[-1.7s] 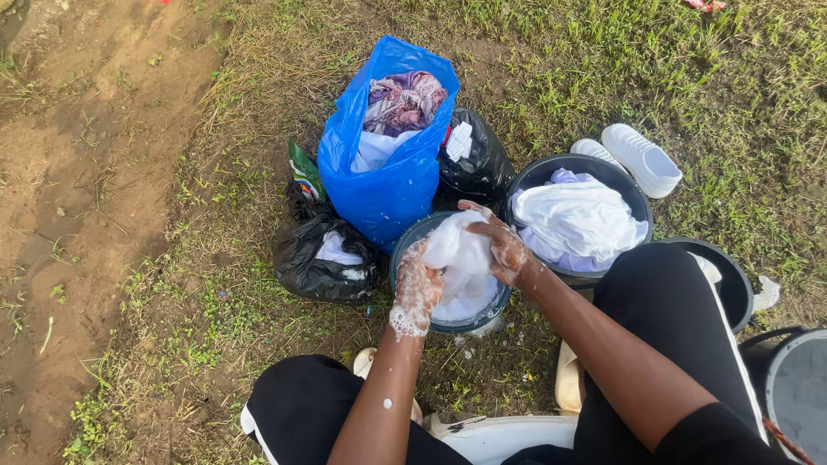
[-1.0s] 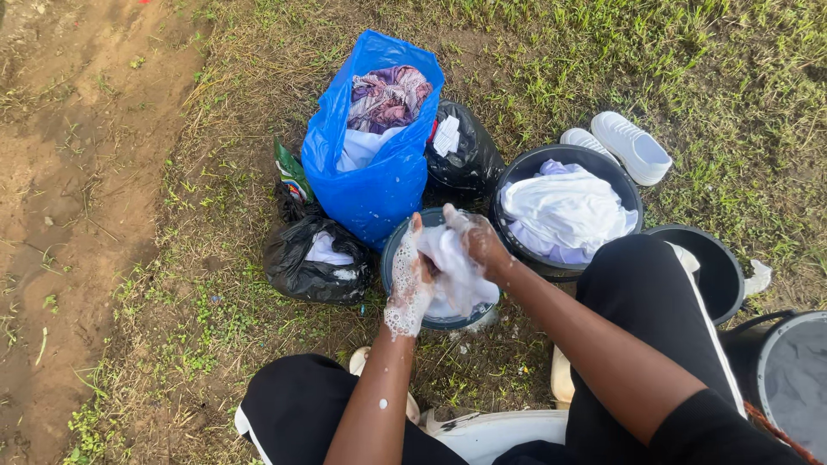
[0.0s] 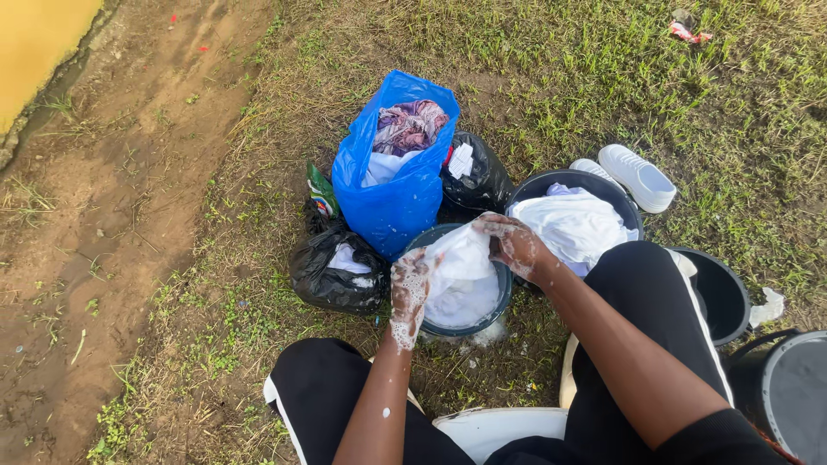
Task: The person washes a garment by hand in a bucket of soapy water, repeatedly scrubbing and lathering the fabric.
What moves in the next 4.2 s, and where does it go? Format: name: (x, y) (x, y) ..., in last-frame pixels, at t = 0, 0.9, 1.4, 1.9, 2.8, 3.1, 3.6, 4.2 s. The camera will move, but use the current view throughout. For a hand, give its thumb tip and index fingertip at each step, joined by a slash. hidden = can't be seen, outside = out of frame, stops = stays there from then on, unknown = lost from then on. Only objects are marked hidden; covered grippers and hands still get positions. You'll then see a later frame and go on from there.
white garment: (459, 262) (456, 265) (463, 265) (470, 255) (440, 228) (443, 202) (462, 247) (450, 254)
left hand: (434, 265)/(433, 262) (444, 252)/(438, 251) (442, 246)/(448, 240) (450, 270)/(436, 260) (486, 244)/(487, 240) (454, 249)/(459, 248) (438, 239)/(438, 236) (499, 275)/(489, 255)
right hand: (482, 228)/(479, 225) (456, 248)/(458, 238) (465, 243)/(465, 238) (482, 221)/(481, 219) (421, 182)/(424, 185) (433, 112)/(442, 112) (501, 211)/(499, 214) (475, 230)/(463, 238)

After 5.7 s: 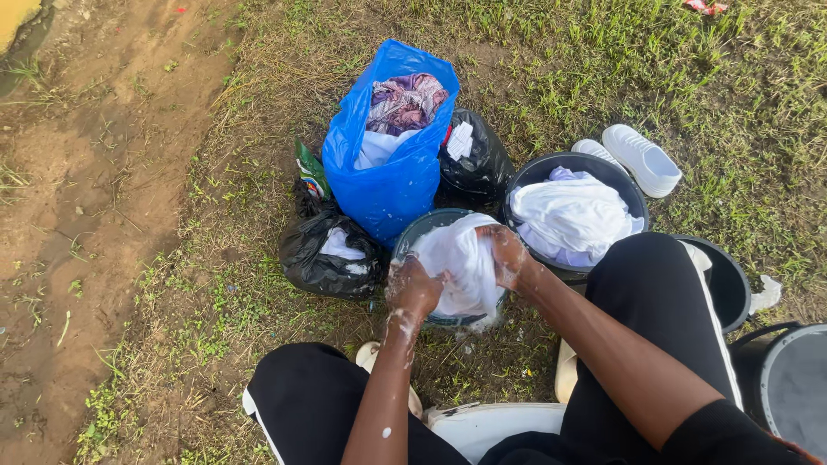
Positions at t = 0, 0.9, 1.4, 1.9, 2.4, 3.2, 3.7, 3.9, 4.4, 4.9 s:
white garment: (460, 262) (446, 250) (465, 254) (458, 264) (457, 266) (451, 269) (447, 265) (443, 255) (456, 246) (432, 184)
left hand: (446, 265)/(417, 256) (419, 240)/(418, 221) (444, 261)/(438, 261) (429, 238)/(418, 238) (433, 248)/(420, 241) (415, 235)/(448, 232) (396, 239)/(426, 230) (373, 232)/(402, 217) (408, 263)/(418, 244) (445, 280)/(438, 274)
right hand: (479, 231)/(464, 236) (464, 249)/(462, 241) (499, 217)/(467, 220) (478, 252)/(490, 239) (470, 223)/(480, 231) (486, 243)/(480, 256) (458, 250)/(446, 251) (506, 206)/(502, 210) (506, 151)/(482, 109) (409, 8)/(388, 15)

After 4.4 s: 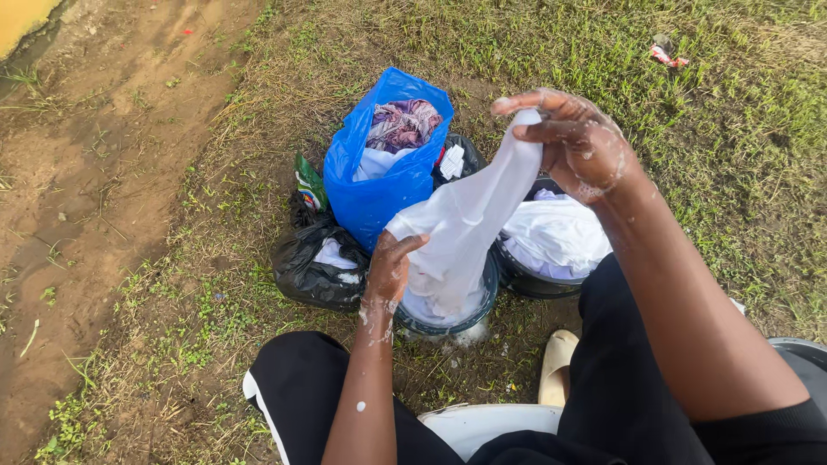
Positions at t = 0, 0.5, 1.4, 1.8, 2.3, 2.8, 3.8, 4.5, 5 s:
white garment: (463, 230) (448, 169) (456, 262) (451, 252) (461, 243) (452, 256) (448, 254) (473, 248) (480, 224)
left hand: (411, 254)/(422, 237) (443, 273)/(437, 268) (408, 240)/(462, 233) (380, 230)/(442, 216) (404, 217)/(417, 208) (438, 223)/(444, 224) (451, 239)/(443, 225) (451, 245)/(445, 223) (452, 277)/(453, 251)
right hand: (518, 134)/(501, 100) (470, 1)/(452, 6) (444, 268)/(438, 270) (456, 254)/(442, 257) (507, 232)/(527, 186) (443, 240)/(444, 227) (445, 227)/(446, 223) (498, 206)/(488, 216) (490, 170)/(492, 161)

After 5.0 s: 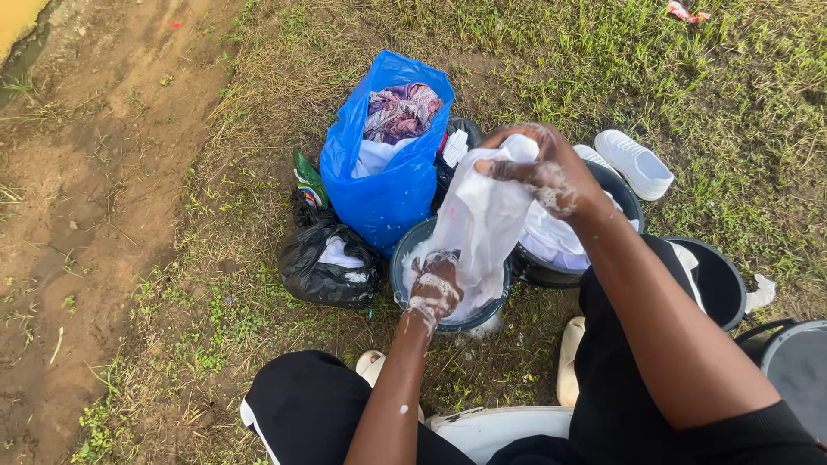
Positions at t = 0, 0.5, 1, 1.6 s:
white garment: (478, 226) (490, 223) (461, 247) (430, 266)
left hand: (455, 277)/(454, 250) (418, 233)/(401, 228) (416, 210)/(412, 217) (442, 231)/(445, 222)
right hand: (481, 176)/(484, 164) (517, 162)/(517, 146) (468, 220)/(462, 191) (455, 235)/(449, 234)

